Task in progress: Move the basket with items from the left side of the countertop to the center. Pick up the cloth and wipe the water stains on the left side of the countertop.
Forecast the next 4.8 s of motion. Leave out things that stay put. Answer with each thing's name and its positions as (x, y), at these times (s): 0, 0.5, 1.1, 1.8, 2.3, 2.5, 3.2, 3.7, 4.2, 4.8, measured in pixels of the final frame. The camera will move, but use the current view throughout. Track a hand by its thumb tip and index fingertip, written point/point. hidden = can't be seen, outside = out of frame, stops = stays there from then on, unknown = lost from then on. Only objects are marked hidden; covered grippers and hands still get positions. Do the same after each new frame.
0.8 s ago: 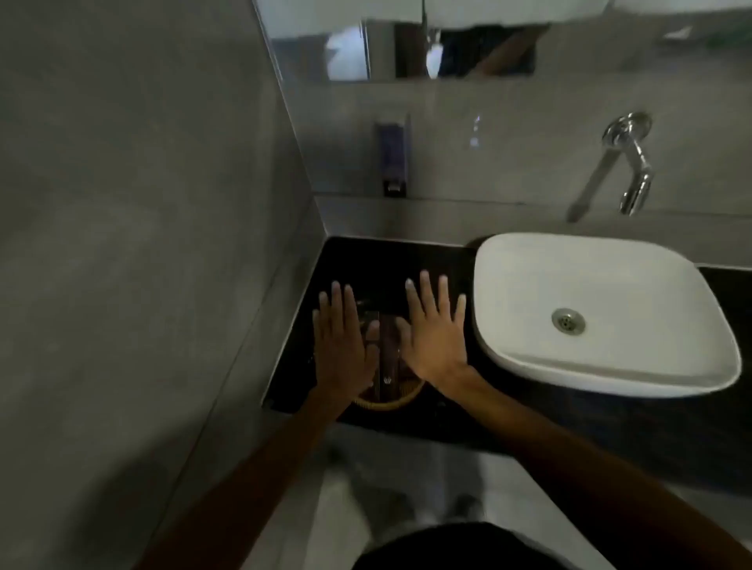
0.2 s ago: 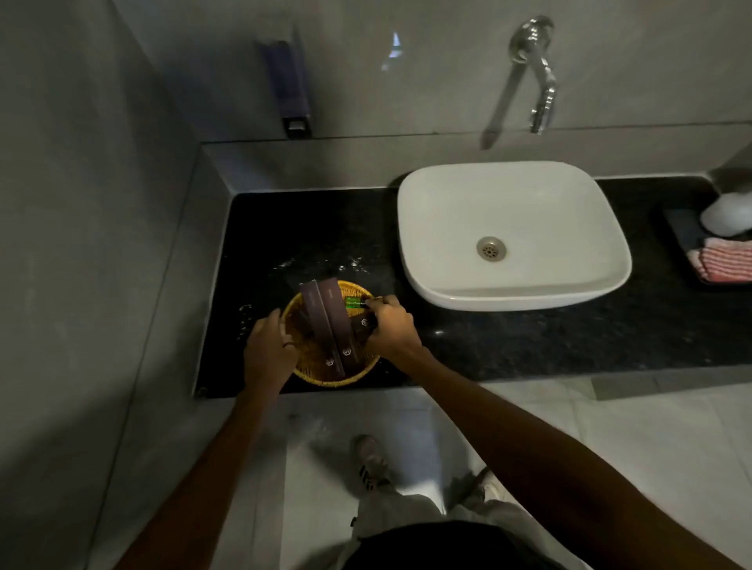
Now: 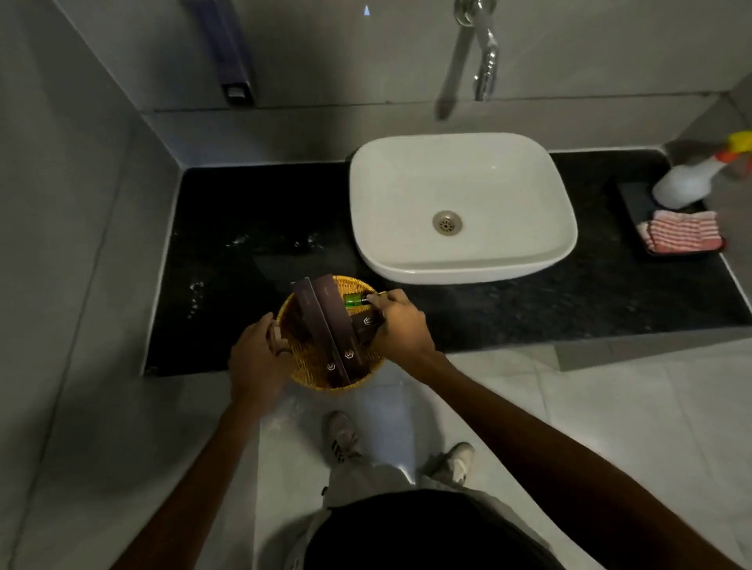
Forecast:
round wicker basket with items: (333, 333) (458, 333) (452, 329) stops
red and white checkered cloth: (681, 232) (681, 232) (681, 232) (679, 227) (560, 167) (401, 207) (330, 330) (320, 254) (207, 244) (225, 250)
left hand: (285, 348)/(271, 317) (422, 334)/(419, 313) (607, 274)/(596, 244) (668, 234)/(644, 225) (553, 161)/(553, 131) (391, 200)/(388, 179) (262, 317)/(249, 293) (263, 323)/(252, 301) (263, 320)/(253, 298) (255, 268)/(232, 227)
right hand: (369, 330)/(371, 301) (509, 338)/(496, 315) (625, 270)/(646, 247) (700, 226)/(695, 235) (575, 173)/(584, 130) (423, 193)/(422, 181) (319, 315)/(362, 316) (301, 249)/(337, 244) (205, 260)/(198, 236) (288, 263)/(307, 237)

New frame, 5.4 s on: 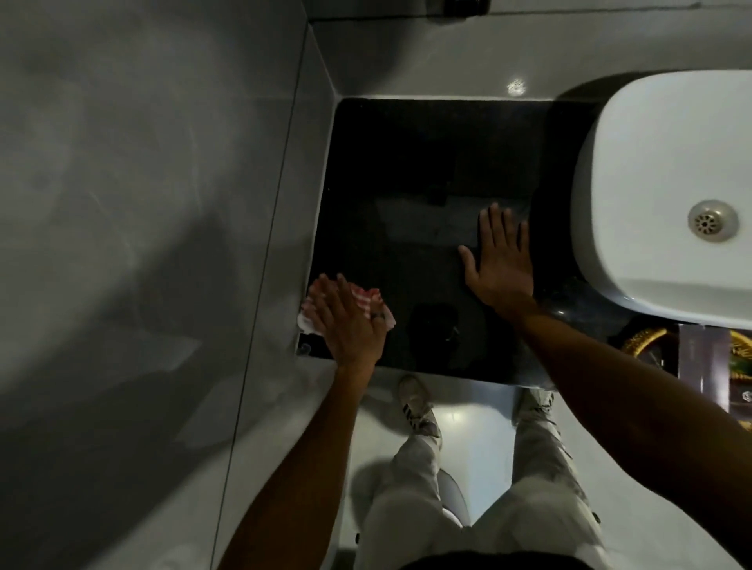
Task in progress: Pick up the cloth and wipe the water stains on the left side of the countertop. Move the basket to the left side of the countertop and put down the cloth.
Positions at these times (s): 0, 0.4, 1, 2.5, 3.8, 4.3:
round wicker basket with items: (696, 373) (696, 373) (696, 373) (550, 369) (524, 289) hidden
red and white checkered cloth: (347, 309) (344, 371) (400, 282) (464, 227) outside outside
left hand: (376, 305)/(336, 280) (366, 377)/(327, 357) (338, 249)/(395, 260) (486, 360)/(479, 313) (746, 162)/outside outside
right hand: (466, 248)/(490, 214) (470, 270)/(488, 238) (427, 271)/(422, 263) (577, 374)/(565, 364) outside outside

